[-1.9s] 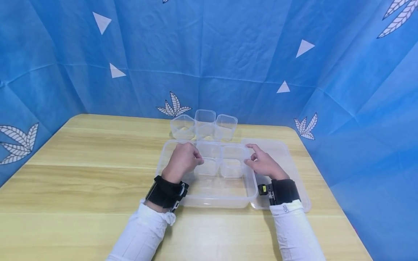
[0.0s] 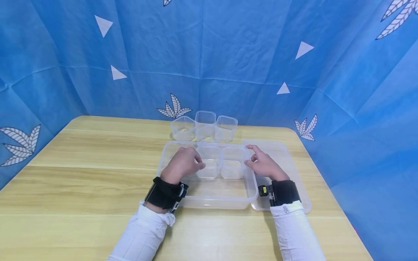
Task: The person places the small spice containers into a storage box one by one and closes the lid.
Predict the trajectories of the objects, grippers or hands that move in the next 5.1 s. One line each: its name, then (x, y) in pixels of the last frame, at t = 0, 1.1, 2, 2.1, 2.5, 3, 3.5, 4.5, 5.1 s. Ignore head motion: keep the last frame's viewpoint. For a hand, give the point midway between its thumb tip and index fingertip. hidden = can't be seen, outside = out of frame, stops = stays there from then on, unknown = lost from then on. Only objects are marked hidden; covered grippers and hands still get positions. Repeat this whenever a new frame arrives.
left hand: (198, 166) (182, 142) (174, 131) (173, 131) (173, 133) (169, 134) (168, 136) (167, 134) (166, 132)

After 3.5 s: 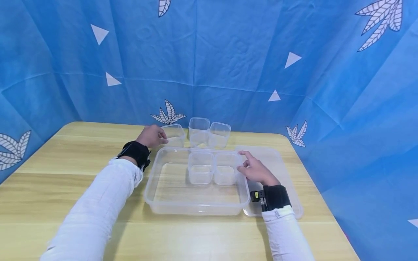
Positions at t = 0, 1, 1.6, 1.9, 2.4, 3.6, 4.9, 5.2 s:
left hand: (161, 141) (160, 140) (160, 138) (160, 137) (159, 136) (158, 133) stops

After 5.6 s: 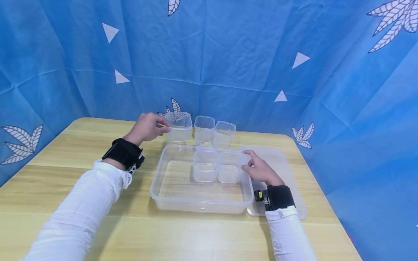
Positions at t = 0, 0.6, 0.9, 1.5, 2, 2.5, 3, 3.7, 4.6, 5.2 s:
small clear plastic container: (179, 126) (180, 125) (180, 127) (182, 129) (181, 130) (182, 133) (180, 135) (180, 139) (180, 144) (180, 148)
left hand: (165, 129) (166, 129) (166, 130) (166, 131) (166, 133) (166, 135) (165, 138) (163, 142) (162, 148) (163, 150)

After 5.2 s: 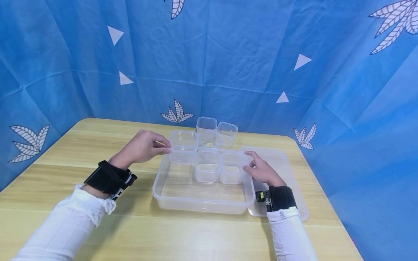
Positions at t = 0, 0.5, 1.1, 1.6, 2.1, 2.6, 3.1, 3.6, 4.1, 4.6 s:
small clear plastic container: (183, 148) (182, 149) (181, 150) (182, 154) (181, 158) (181, 160) stops
left hand: (165, 150) (163, 152) (162, 154) (164, 157) (164, 159) (164, 160) (164, 163) stops

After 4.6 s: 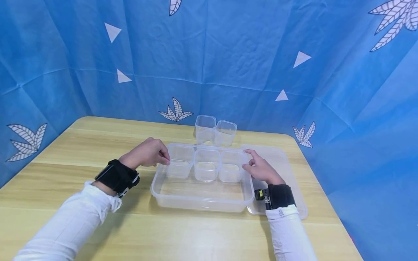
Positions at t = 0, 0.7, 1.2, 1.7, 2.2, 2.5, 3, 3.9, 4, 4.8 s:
left hand: (164, 164) (164, 165) (163, 165) (166, 161) (155, 142) (153, 142) (162, 152) stops
right hand: (239, 158) (239, 158) (239, 158) (238, 158) (239, 158) (239, 157) (239, 157) (236, 132) (234, 132) (226, 137)

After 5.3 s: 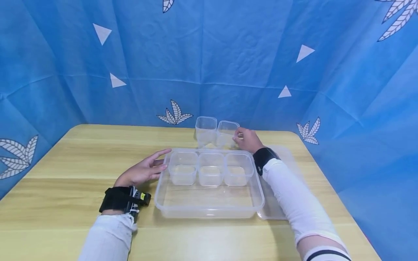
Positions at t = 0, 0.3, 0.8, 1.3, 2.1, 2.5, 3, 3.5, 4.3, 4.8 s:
small clear plastic container: (227, 133) (228, 133) (230, 134) (231, 133) (233, 132) (234, 131) (234, 131) (234, 130) (236, 130) (238, 127)
right hand: (230, 138) (231, 138) (232, 139) (234, 138) (236, 136) stops

